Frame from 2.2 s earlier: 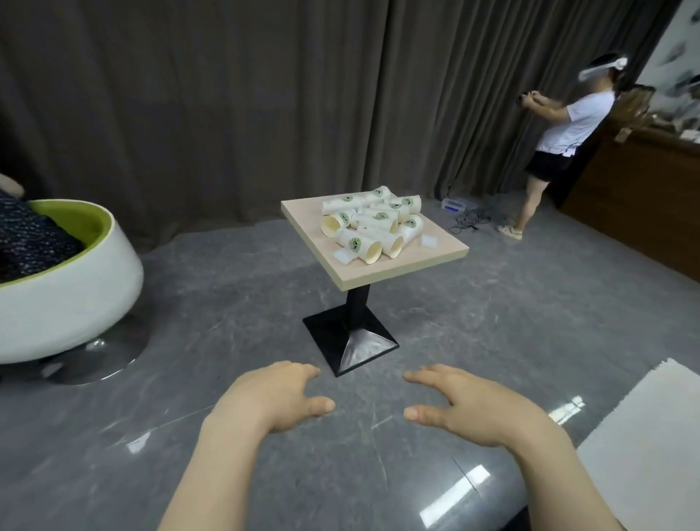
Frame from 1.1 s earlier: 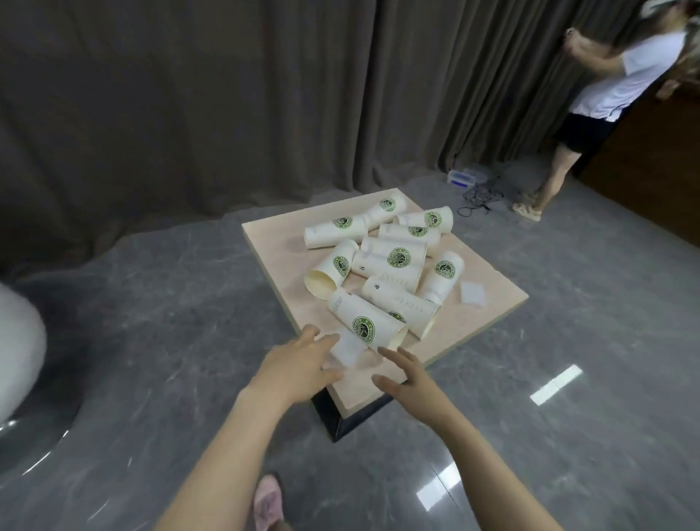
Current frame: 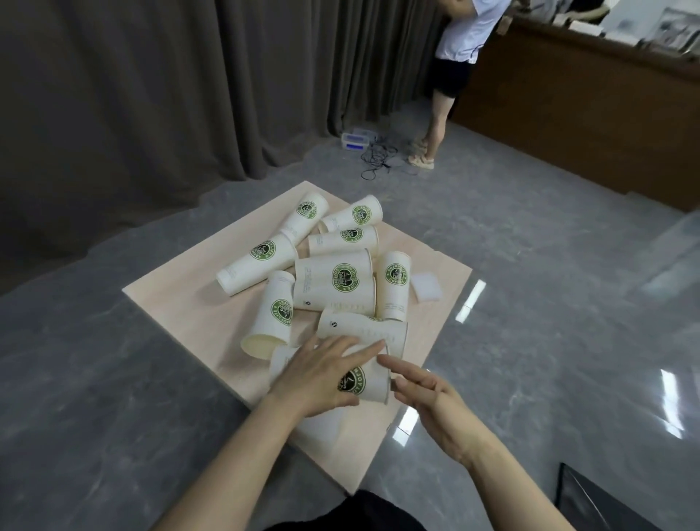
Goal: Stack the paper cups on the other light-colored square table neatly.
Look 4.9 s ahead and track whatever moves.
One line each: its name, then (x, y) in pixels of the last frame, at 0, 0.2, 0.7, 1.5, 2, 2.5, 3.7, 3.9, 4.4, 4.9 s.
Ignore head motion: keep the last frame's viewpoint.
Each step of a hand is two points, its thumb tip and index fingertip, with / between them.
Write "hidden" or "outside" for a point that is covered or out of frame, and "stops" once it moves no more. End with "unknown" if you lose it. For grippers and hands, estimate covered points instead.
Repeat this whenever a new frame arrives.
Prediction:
white paper cup with green logo: (337, 374) (336, 376) (314, 369) (305, 358) (312, 365) (297, 383) (184, 458) (197, 445) (208, 429) (217, 416)
white paper cup with green logo: (363, 331) (363, 331) (363, 331) (388, 324) (374, 334) (346, 354) hidden hidden hidden hidden
white paper cup with green logo: (272, 314) (272, 314) (272, 314) (272, 314) (272, 314) (272, 314) (272, 314) (277, 318) (295, 312) (304, 292)
left hand: (362, 394)/(384, 333) (365, 389)/(377, 319) (345, 375)/(349, 309) (339, 360)/(334, 295) (348, 365)/(340, 299) (350, 374)/(326, 300) (242, 413)/(193, 353) (256, 402)/(210, 342) (269, 388)/(227, 325) (277, 377)/(236, 311)
right hand: (392, 385)/(376, 362) (387, 370)/(376, 348) (396, 349)/(390, 333) (429, 323)/(424, 303) (401, 323)/(390, 307) (347, 345)/(333, 330) (280, 361)/(273, 314) (292, 340)/(287, 293) (301, 324)/(290, 316) (323, 281)/(320, 281)

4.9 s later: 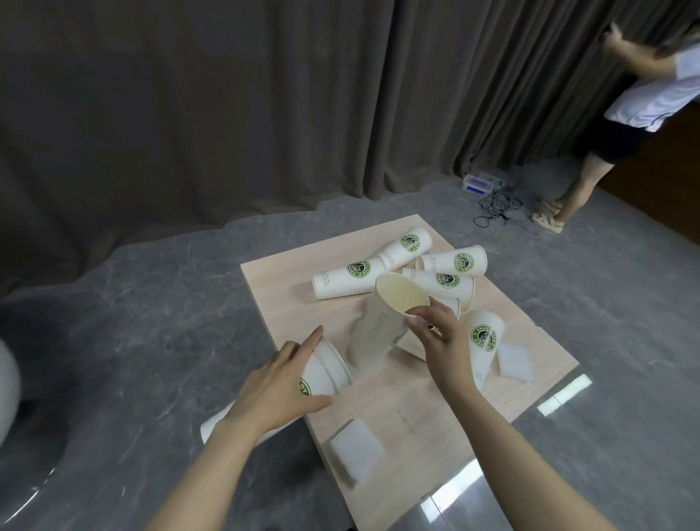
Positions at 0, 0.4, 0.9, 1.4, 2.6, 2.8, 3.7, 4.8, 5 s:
white paper cup with green logo: (273, 403) (295, 389) (313, 379) (314, 383) (339, 389) (357, 393) (428, 400) (406, 417) (404, 418)
white paper cup with green logo: (383, 321) (393, 308) (396, 327) (377, 351) hidden hidden hidden hidden hidden
white paper cup with green logo: (482, 343) (482, 343) (482, 343) (482, 343) (482, 343) (482, 348) (515, 343) (483, 334) (475, 339)
left hand: (335, 393)/(320, 318) (353, 381)/(342, 307) (372, 376)/(362, 301) (389, 376)/(377, 292) (414, 377)/(406, 304) (427, 371)/(412, 301) (487, 368)/(449, 303) (471, 379)/(450, 310) (470, 371)/(443, 303)
right hand: (406, 319)/(403, 318) (440, 308)/(438, 315) (431, 326)/(425, 333) (384, 358)/(385, 365) (490, 358)/(487, 340) (493, 339)/(490, 320) (529, 326)/(523, 316) (490, 328)/(475, 309) (476, 336)/(465, 319)

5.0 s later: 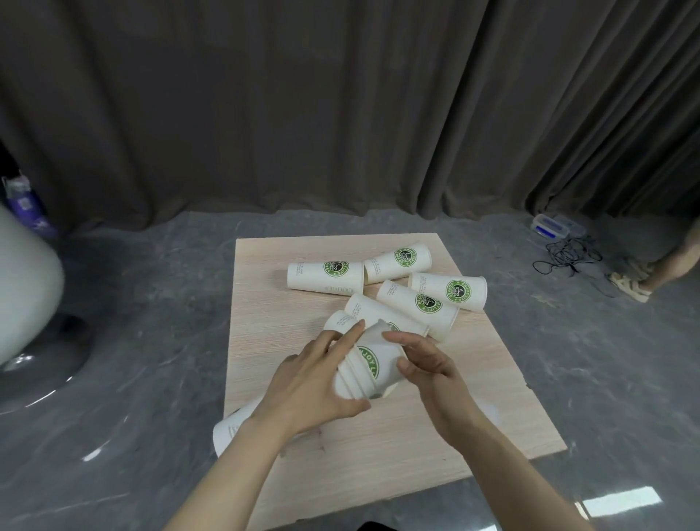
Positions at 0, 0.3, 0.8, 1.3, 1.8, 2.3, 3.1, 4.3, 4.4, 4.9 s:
white paper cup with green logo: (268, 418) (269, 418) (248, 420) (237, 421) (254, 411) (271, 414) (265, 410) (248, 407) (250, 405) (267, 402)
white paper cup with green logo: (374, 359) (366, 371) hidden hidden hidden hidden hidden hidden hidden hidden
white paper cup with green logo: (340, 324) (340, 324) (340, 324) (366, 345) (404, 336) (411, 339) (377, 346) hidden hidden hidden
white paper cup with green logo: (383, 316) (383, 316) (383, 316) (383, 316) (383, 316) (383, 316) (383, 316) (387, 327) (389, 331) (422, 327)
left hand: (372, 398)/(362, 312) (374, 403)/(361, 315) (348, 388)/(332, 314) (340, 394)/(325, 317) (352, 387)/(338, 312) (368, 391)/(357, 311) (373, 396)/(364, 308) (348, 382)/(334, 303) (349, 382)/(336, 302) (366, 382)/(355, 304)
right hand: (393, 361)/(385, 338) (369, 376)/(355, 354) (399, 389)/(401, 369) (389, 376)/(386, 361) (443, 350)/(446, 326) (454, 343)/(449, 323) (381, 365)/(376, 340) (416, 351)/(412, 333) (423, 350)/(419, 329) (463, 335)/(465, 307)

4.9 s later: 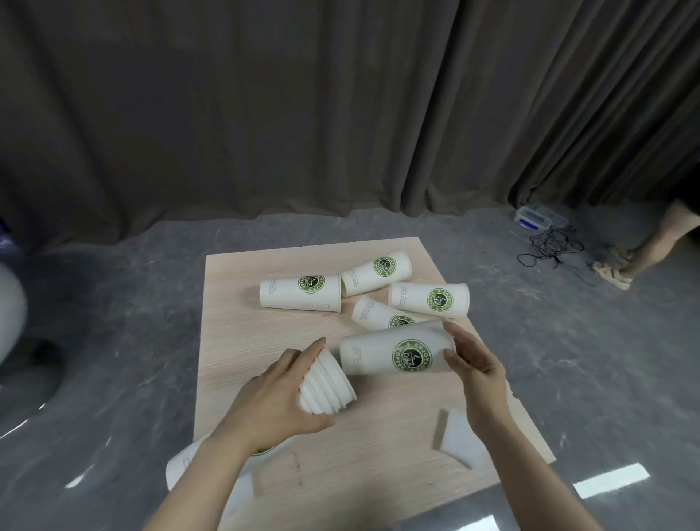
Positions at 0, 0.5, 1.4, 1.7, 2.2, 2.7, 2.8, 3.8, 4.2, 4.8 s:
white paper cup with green logo: (227, 451) (234, 457) (242, 479) (226, 464) (209, 422) (267, 396) (273, 393) (282, 381) (300, 374) (326, 373)
white paper cup with green logo: (397, 350) (404, 356) (366, 397) (339, 397) hidden hidden hidden hidden hidden hidden
white paper cup with green logo: (385, 317) (385, 317) (385, 317) (385, 317) (385, 317) (394, 321) (395, 318) (416, 288) (408, 292) (404, 313)
left hand: (338, 417)/(324, 331) (345, 423)/(331, 334) (369, 433)/(348, 334) (362, 430)/(350, 326) (330, 398)/(327, 310) (365, 362)/(350, 284) (370, 360)/(355, 282) (371, 346)/(357, 275) (389, 350)/(376, 277) (415, 355)/(388, 277)
right hand: (441, 354)/(443, 325) (452, 356)/(453, 325) (380, 398)/(372, 372) (356, 399)/(351, 371) (404, 358)/(412, 333) (419, 346)/(416, 327) (420, 344)/(417, 325) (461, 286)/(458, 265) (431, 295)/(425, 276) (408, 327)/(401, 312)

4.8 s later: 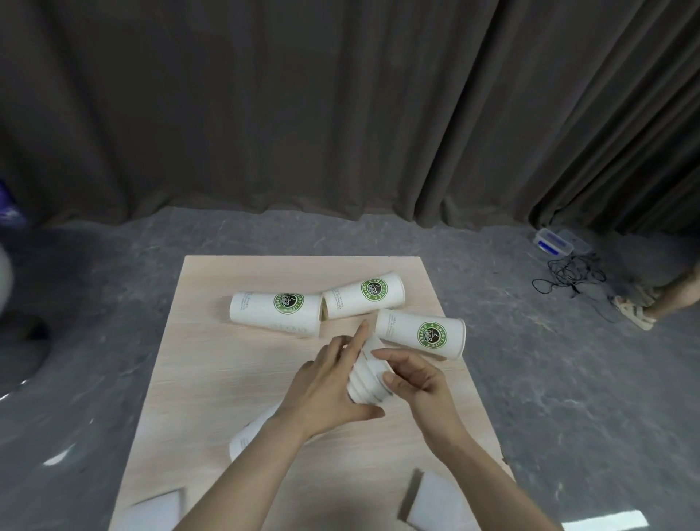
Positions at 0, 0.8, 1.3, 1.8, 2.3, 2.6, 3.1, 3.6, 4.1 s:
white paper cup with green logo: (273, 427) (315, 450) (286, 466) (241, 475) (238, 472) (238, 471) (252, 465) (280, 439) (282, 436)
white paper cup with green logo: (421, 333) (429, 329) (438, 336) (413, 336) (353, 350) (319, 361) (321, 361) hidden hidden
left hand: (385, 413)/(365, 316) (393, 403)/(366, 318) (376, 424)/(359, 330) (345, 421)/(326, 321) (347, 419)/(327, 317) (345, 414)/(320, 310) (358, 400)/(326, 302) (363, 373)/(325, 299) (359, 371)/(323, 302)
right hand: (382, 378)/(375, 360) (449, 350)/(446, 330) (460, 348)/(462, 326) (472, 324)/(466, 304) (403, 334)/(394, 313) (354, 361)/(343, 338) (344, 370)/(328, 349) (403, 301)/(400, 281) (397, 303)/(389, 288)

